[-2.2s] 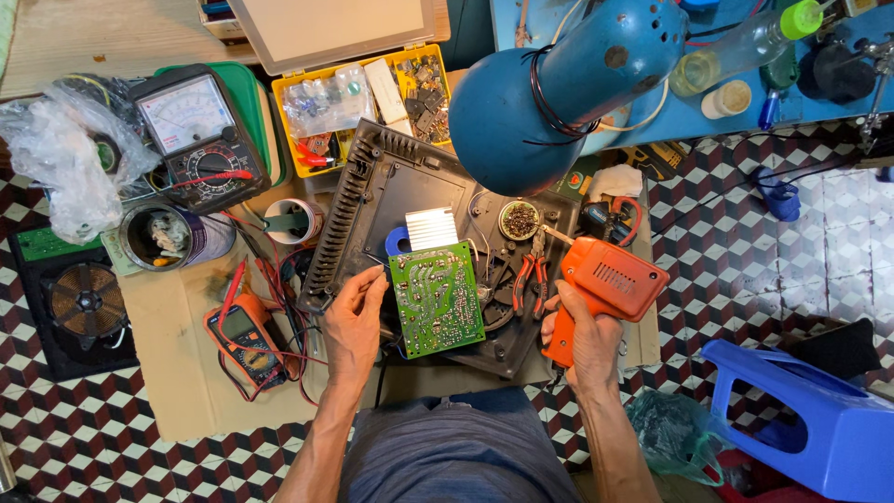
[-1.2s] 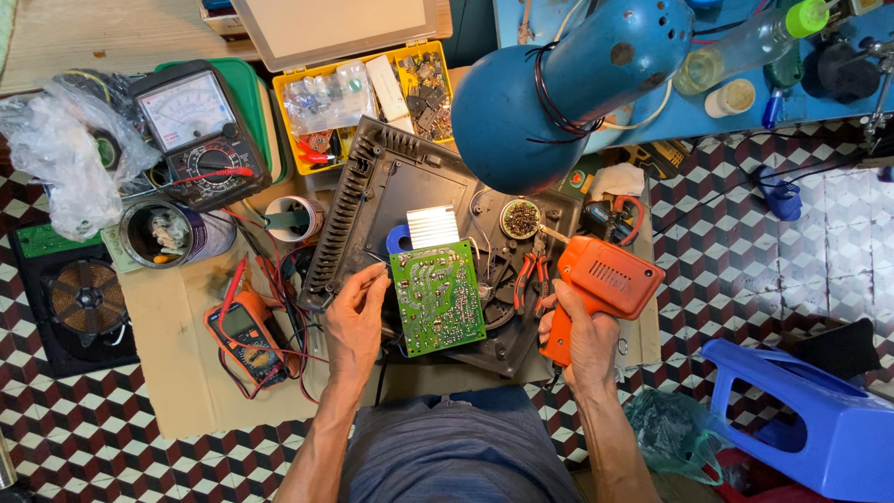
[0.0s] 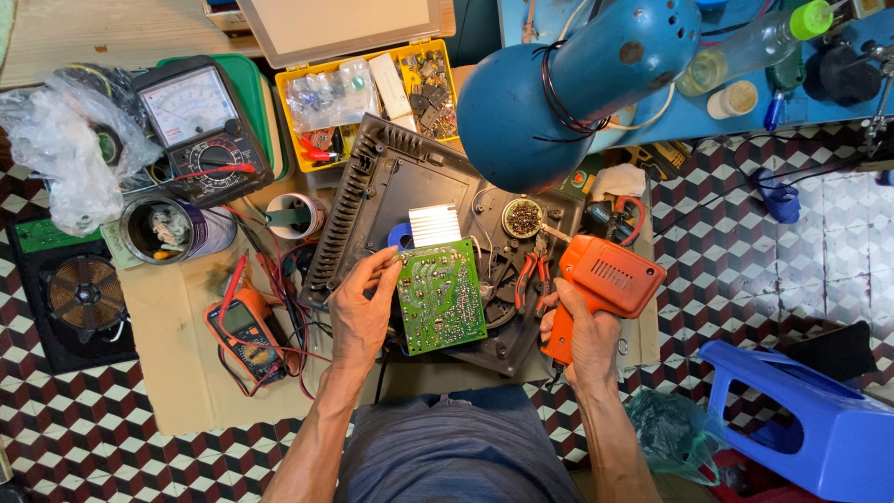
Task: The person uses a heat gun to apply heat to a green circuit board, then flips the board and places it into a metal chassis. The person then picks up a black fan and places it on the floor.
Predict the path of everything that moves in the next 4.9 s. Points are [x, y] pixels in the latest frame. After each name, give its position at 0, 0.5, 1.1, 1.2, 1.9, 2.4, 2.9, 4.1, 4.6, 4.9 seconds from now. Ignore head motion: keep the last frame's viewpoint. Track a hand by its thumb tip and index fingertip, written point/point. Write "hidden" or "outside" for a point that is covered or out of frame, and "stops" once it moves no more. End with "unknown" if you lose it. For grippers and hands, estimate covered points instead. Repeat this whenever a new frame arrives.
left hand: [397, 267]/[393, 249] [396, 267]/[394, 256] [388, 254]/[387, 243] [387, 250]/[386, 241] [380, 260]/[381, 251] [380, 284]/[375, 271] [411, 289]/[405, 279] stops
right hand: [563, 287]/[557, 291] [563, 287]/[555, 295] [567, 289]/[563, 290] [565, 288]/[561, 290] [563, 286]/[554, 294] [562, 286]/[553, 295] [563, 285]/[558, 294] [568, 290]/[565, 301] [567, 293]/[562, 301] [566, 300]/[562, 311]

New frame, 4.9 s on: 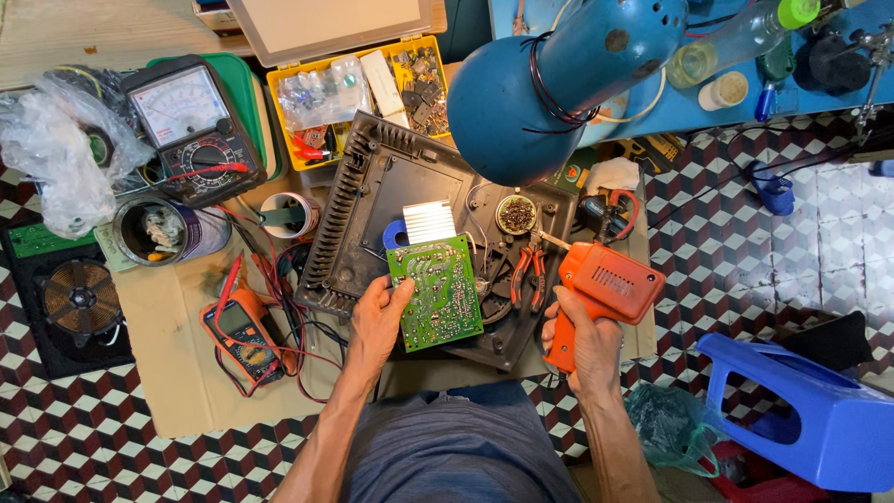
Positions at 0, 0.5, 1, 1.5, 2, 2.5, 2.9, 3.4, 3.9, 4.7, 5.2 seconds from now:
orange soldering gun: [601, 288] [605, 285] [605, 284] [604, 289] [607, 289] [605, 287] [604, 284] [605, 284] [606, 286] [555, 302] [531, 304]
right hand: [561, 295]/[558, 307] [569, 290]/[563, 297] [566, 287]/[557, 294] [565, 294]/[557, 305] [568, 294]/[561, 303] [564, 293]/[558, 299] [564, 288]/[561, 297] [564, 288]/[561, 296] [565, 290]/[560, 301] [518, 315]/[516, 311] [492, 322]/[493, 318]

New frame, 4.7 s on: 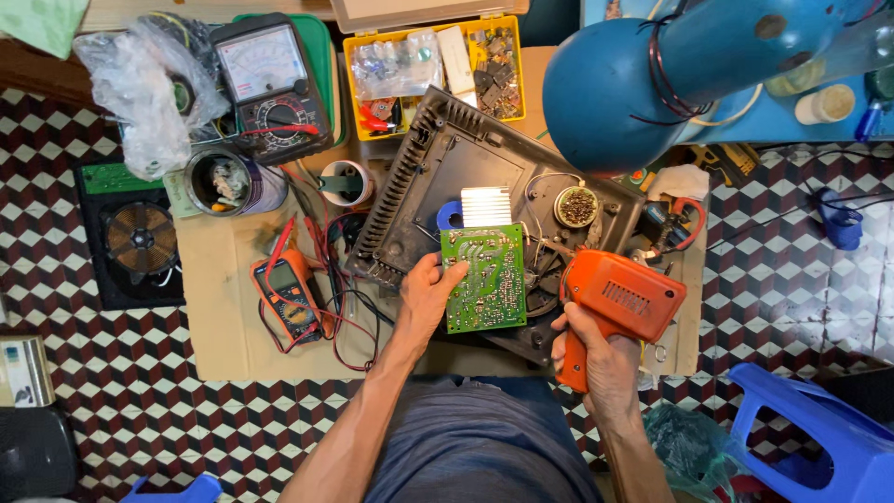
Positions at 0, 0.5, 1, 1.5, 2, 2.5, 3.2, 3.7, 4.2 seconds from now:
orange soldering gun: [615, 302] [588, 301] [580, 299] [578, 299] [575, 298] [574, 296] [574, 295] [574, 289] [584, 299]
right hand: [573, 309]/[570, 306] [545, 313]/[545, 310] [537, 313]/[540, 308] [535, 312]/[541, 305] [533, 311]/[539, 306] [532, 313]/[538, 308] [531, 313]/[537, 307] [532, 306]/[540, 305] [539, 312]/[546, 309]

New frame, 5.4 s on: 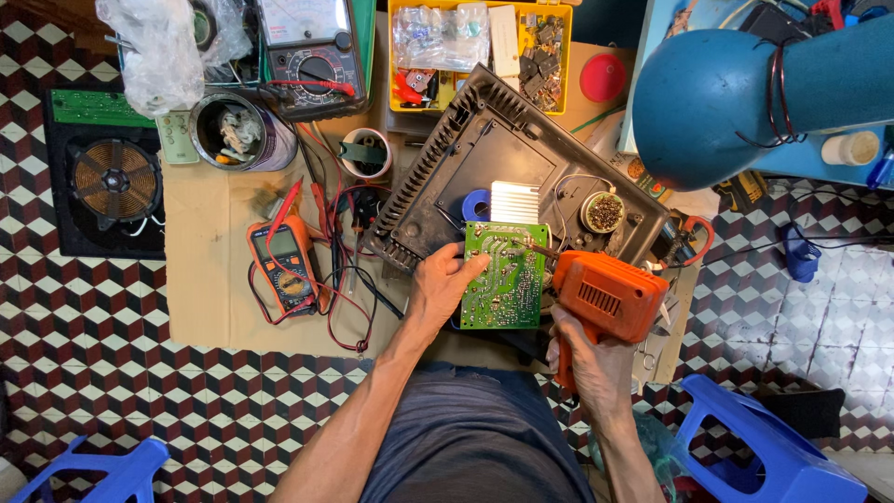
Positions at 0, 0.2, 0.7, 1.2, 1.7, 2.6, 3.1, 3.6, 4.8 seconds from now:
orange soldering gun: [603, 303] [604, 303] [602, 300] [609, 297] [611, 297] [632, 310] [622, 314] [629, 317] [737, 352]
circuit board with heatsink: [504, 271] [504, 271] [503, 272] [501, 273] [501, 274] [502, 273] [500, 279] [504, 274] [512, 291]
left hand: [483, 259]/[475, 246] [483, 260]/[476, 247] [482, 261]/[477, 248] [478, 259]/[479, 253] [478, 258]/[481, 251] [480, 259]/[484, 250] [479, 256]/[493, 253] [486, 253]/[497, 248] [479, 308]/[450, 273]
right hand: [558, 315]/[562, 309] [559, 315]/[564, 306] [560, 311]/[564, 309] [565, 311]/[568, 308] [566, 310]/[564, 311] [584, 314]/[574, 314] [574, 327]/[565, 327] [581, 328]/[577, 325] [723, 373]/[766, 373]

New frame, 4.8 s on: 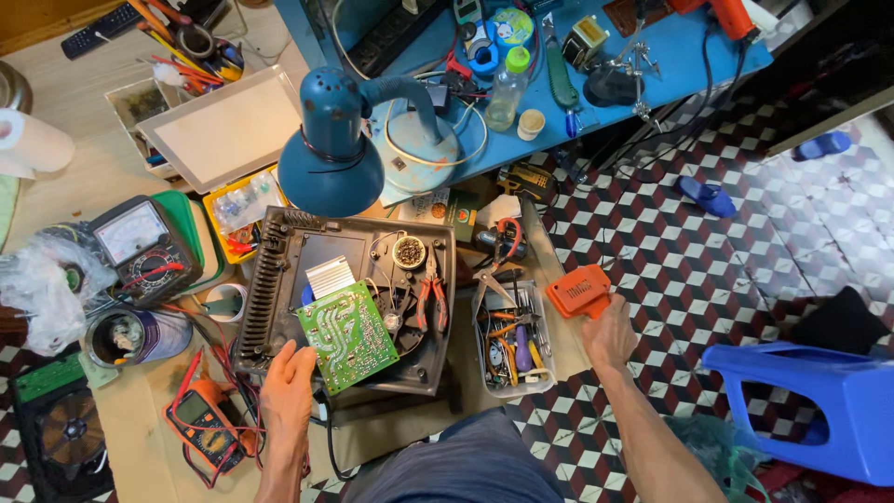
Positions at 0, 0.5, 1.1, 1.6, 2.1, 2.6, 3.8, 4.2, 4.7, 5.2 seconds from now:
orange soldering gun: [581, 293] [554, 262] [548, 268] stops
circuit board with heatsink: [346, 333] [354, 323] [350, 316] [328, 323] [221, 372] outside [29, 483] [90, 447] [255, 342] [286, 315]
blue solder spool: [307, 296] [307, 296] [307, 296] [307, 296] [307, 296] [307, 296] hidden hidden [506, 333] [495, 340]
thin metal tweezers: [290, 306] [290, 306] [290, 306] [290, 306] [290, 306] [290, 306] [305, 306] [348, 308] hidden hidden
left hand: [309, 353]/[293, 342] [321, 374]/[304, 364] [314, 329]/[311, 326] [300, 332]/[312, 334] [197, 391]/[221, 362] outside/[85, 444] outside/[101, 383] [1, 449]/[164, 358] [187, 317]/[283, 294] [243, 280]/[312, 276]
right hand: [583, 316]/[609, 296] [552, 289]/[573, 265] [372, 345]/[389, 314] [300, 348]/[347, 308] [202, 406]/[201, 375] [280, 330]/[274, 300] [324, 318]/[320, 309] [356, 327]/[359, 326] [447, 334]/[468, 312] [377, 299]/[391, 279]

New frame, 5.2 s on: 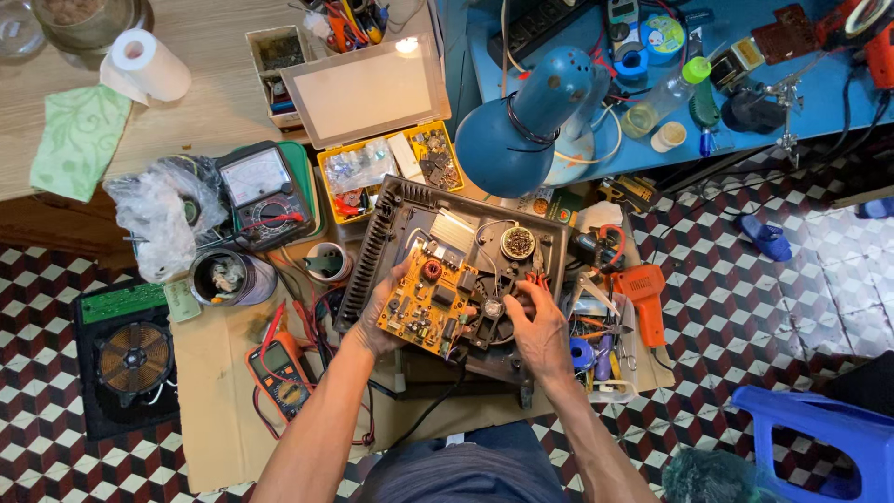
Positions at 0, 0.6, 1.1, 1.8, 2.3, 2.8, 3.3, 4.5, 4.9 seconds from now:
circuit board with heatsink: [429, 296] [406, 309] [386, 297] [368, 305] [398, 301] [423, 301] [444, 313] [440, 327] [438, 326]
small round flux tin: [517, 243] [516, 264] [273, 189] hidden hidden hidden hidden hidden hidden
left hand: [404, 254]/[459, 264] [377, 285]/[398, 287] [361, 302]/[349, 291] [345, 314]/[342, 309] [362, 318]/[361, 302] [383, 304]/[395, 300] [392, 328]/[407, 315] [389, 350]/[404, 333] [386, 347]/[399, 331]
right hand: [511, 298]/[521, 281] [491, 269]/[508, 233] [234, 210]/[222, 168] [222, 96]/[218, 65] [453, 289]/[462, 284] [489, 362]/[491, 358] [493, 337]/[485, 329] [495, 343]/[477, 345] [497, 349]/[477, 349]

